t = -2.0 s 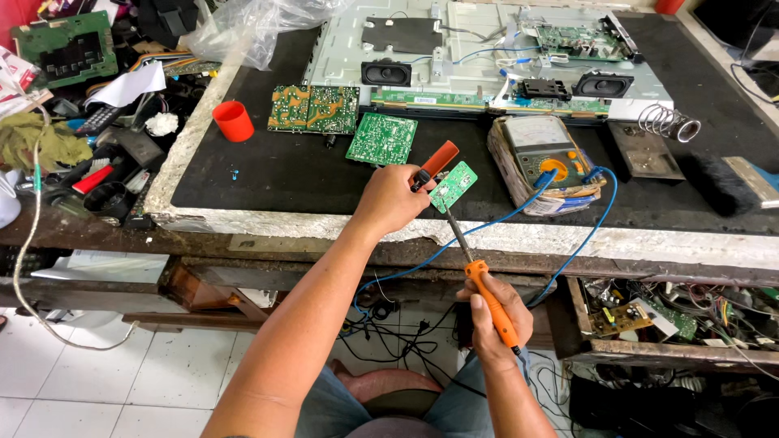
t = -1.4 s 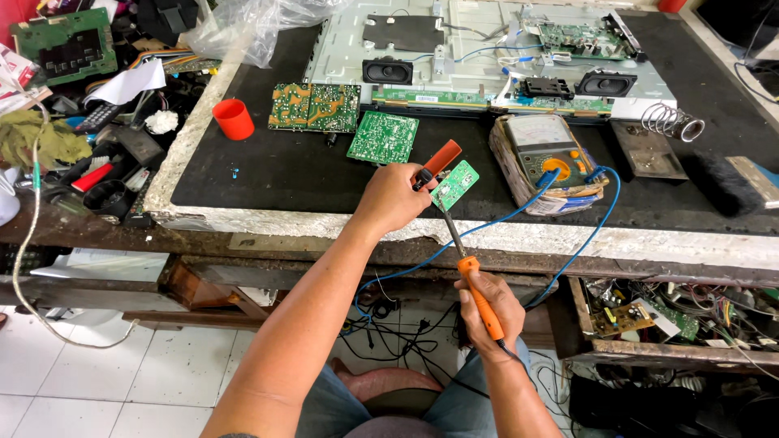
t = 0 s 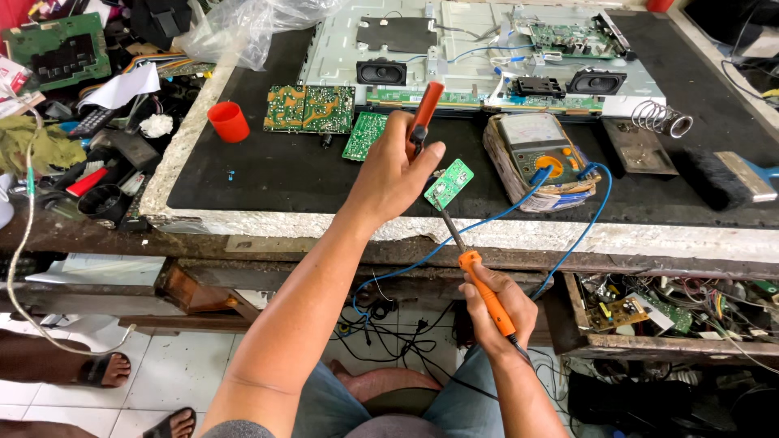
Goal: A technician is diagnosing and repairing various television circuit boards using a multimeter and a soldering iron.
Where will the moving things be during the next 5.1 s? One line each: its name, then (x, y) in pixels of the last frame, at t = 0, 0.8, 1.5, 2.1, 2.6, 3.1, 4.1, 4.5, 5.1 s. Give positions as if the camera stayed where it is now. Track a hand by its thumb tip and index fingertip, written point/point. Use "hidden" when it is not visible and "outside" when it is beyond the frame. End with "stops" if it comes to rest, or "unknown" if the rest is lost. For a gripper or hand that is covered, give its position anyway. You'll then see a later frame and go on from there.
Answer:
orange soldering iron: (478, 279) (478, 278) (529, 301) (562, 294) (469, 158) (486, 163) (471, 173) (435, 159) (470, 153)
red and black desoldering pump: (424, 117) (458, 136) (402, 116) (442, 140) (431, 156) stops
small green circuit board: (449, 184) (449, 184) (449, 184) (449, 184) (449, 184) (461, 176) (458, 190) (423, 182) (437, 173)
left hand: (440, 153)/(423, 142) (471, 163)/(474, 143) (432, 157)/(435, 124) (416, 158)/(427, 153) (392, 190)/(397, 184) (432, 200)/(429, 177) (439, 199)/(437, 199) (416, 197)/(417, 192) (424, 189)/(422, 174)
right hand: (469, 288)/(476, 268) (469, 286)/(474, 267) (517, 313)/(528, 289) (546, 313)/(571, 282) (427, 204)/(449, 159) (440, 194)/(469, 157) (447, 218)/(456, 168) (411, 205)/(425, 159) (425, 201)/(453, 151)

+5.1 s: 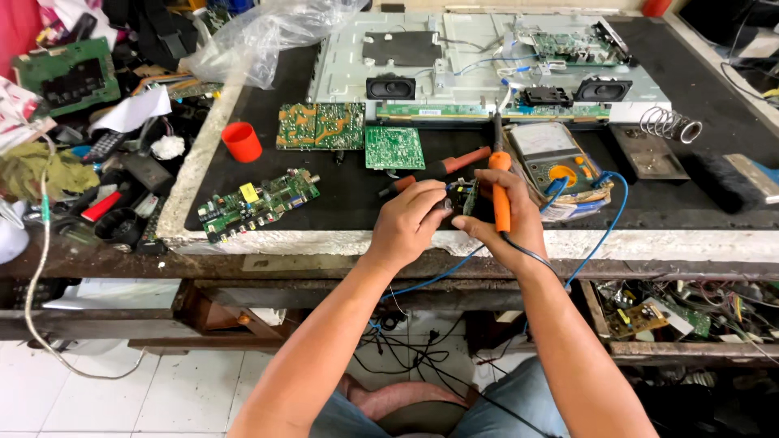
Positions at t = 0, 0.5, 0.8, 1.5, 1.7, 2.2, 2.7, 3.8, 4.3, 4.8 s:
orange soldering iron: (500, 178) outside outside outside outside outside outside outside (743, 164) (722, 177)
small green circuit board: (464, 197) (721, 236) hidden hidden hidden hidden hidden hidden hidden hidden
wooden drawer of electronic parts: (684, 319) (684, 319) (684, 319) (741, 340) (736, 337) (736, 342) (729, 339) (764, 349) stops
small black capacitor: (443, 204) (421, 206) (426, 205) hidden hidden hidden hidden hidden hidden (395, 299)
left hand: (452, 214)/(449, 199) (427, 212)/(427, 205) (430, 207)/(439, 212) (440, 192)/(450, 179) (445, 192)/(453, 180) (451, 190)/(455, 178) (449, 190)/(451, 181) (446, 215)/(443, 188) (478, 435)/outside (412, 303)/(409, 289)
right hand: (455, 227)/(482, 176) (677, 280)/outside outside outside outside outside outside outside (757, 154)/(739, 165) (645, 267)/(644, 269)

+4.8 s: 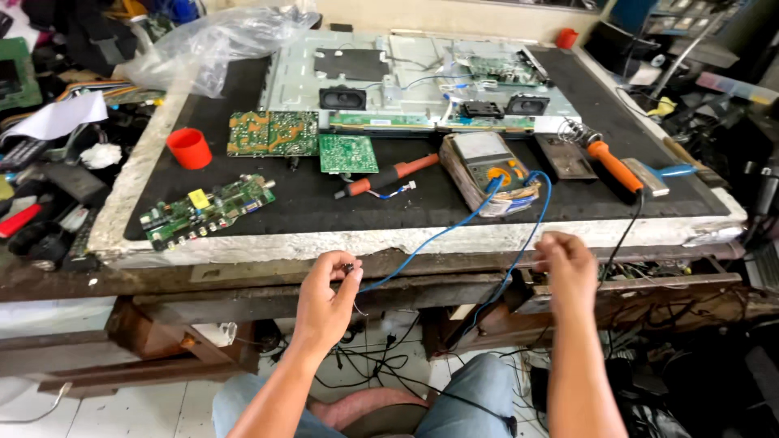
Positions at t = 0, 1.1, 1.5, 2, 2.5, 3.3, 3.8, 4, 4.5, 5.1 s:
analog multimeter: (489, 169) (475, 121) (468, 123) stops
red and black test probes with blue leads: hidden hidden hidden (475, 321) (402, 372) (464, 360) (400, 385) (399, 390) (423, 360) (466, 326)
small black capacitor: (348, 269) (367, 350) (399, 343) hidden hidden hidden (376, 322) (379, 315) (385, 295) (404, 298)
left hand: (364, 271)/(361, 259) (380, 361)/(384, 354) (411, 350)/(414, 342) (423, 352)/(422, 348) (393, 328)/(391, 321) (364, 334)/(368, 330) (382, 326)/(384, 319) (398, 329)/(400, 323) (390, 302)/(387, 286) (403, 307)/(403, 291)
right hand: (554, 231)/(554, 233) (453, 177)/(498, 143) (459, 185)/(489, 140) (469, 319)/(485, 307) (401, 372)/(405, 378) (453, 337)/(442, 339) (379, 396)/(376, 406) (378, 406)/(371, 402) (390, 373)/(385, 356) (431, 329)/(436, 314)

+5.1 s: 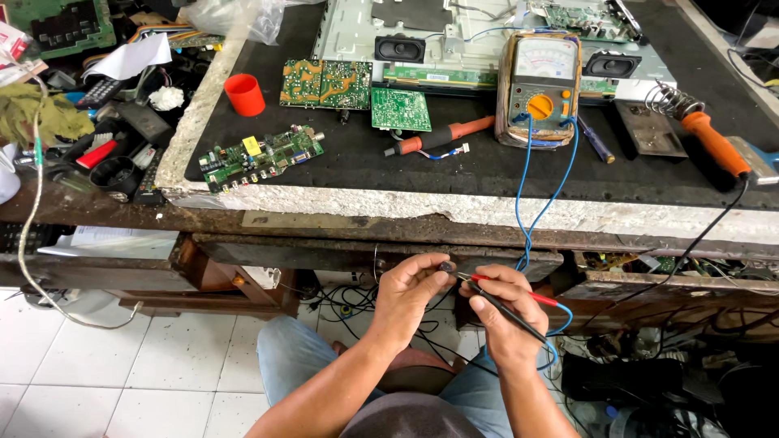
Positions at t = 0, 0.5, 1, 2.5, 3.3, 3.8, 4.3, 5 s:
left hand: (444, 276)/(446, 259) (450, 282)/(452, 265) (452, 284)/(453, 267) (456, 288)/(442, 279) (453, 289)/(442, 279) (454, 278)/(458, 263) (454, 280)/(462, 266) (429, 264)/(439, 250)
right hand: (473, 302)/(480, 288) (466, 299)/(472, 284) (466, 294)/(471, 282) (464, 300)/(468, 288) (460, 298)/(463, 288) (471, 297)/(476, 287) stops

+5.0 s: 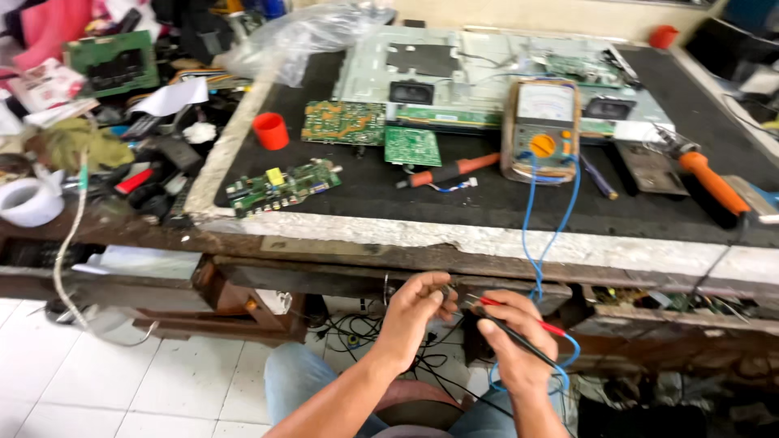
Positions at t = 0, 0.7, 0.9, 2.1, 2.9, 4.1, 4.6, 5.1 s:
red and black test probes with blue leads: (521, 328) (540, 339) (544, 339) (523, 328) (526, 332) (525, 322) hidden hidden
small black capacitor: (359, 152) (378, 159) (382, 160) (464, 289) (472, 302) (463, 291) hidden hidden
left hand: (434, 293)/(444, 280) (361, 152)/(354, 142) (377, 160)/(381, 151) (457, 284)/(464, 283) (465, 290)/(472, 300) (457, 287)/(456, 278) (312, 133)/(310, 133) (365, 203)/(374, 192)
right hand: (477, 322)/(481, 311) (501, 329)/(506, 320) (503, 326)/(508, 318) (487, 323)/(494, 311) stops

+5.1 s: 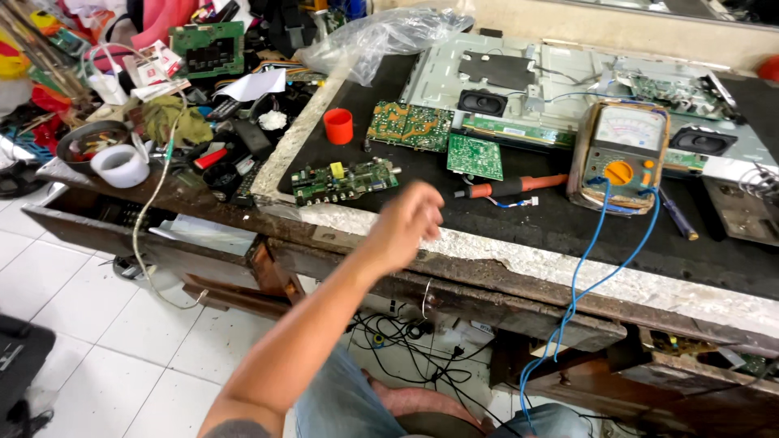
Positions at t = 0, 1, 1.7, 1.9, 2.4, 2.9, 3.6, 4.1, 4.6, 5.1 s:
square green circuit board with wires: (475, 157) hidden (490, 46) (408, 51) (466, 157) (490, 171) stops
small black capacitor: hidden (493, 326) (524, 265) (533, 247) (557, 202) hidden hidden (506, 228) (505, 212) (495, 207)
left hand: (425, 209)/(434, 200) (521, 168)/(480, 129) (495, 95)/(477, 20) (422, 75)/(400, 28) (434, 156)/(473, 142) (462, 168)/(495, 149) (470, 164)/(495, 161) (473, 168)/(490, 151) (481, 172)/(494, 155) (483, 170)/(496, 153)

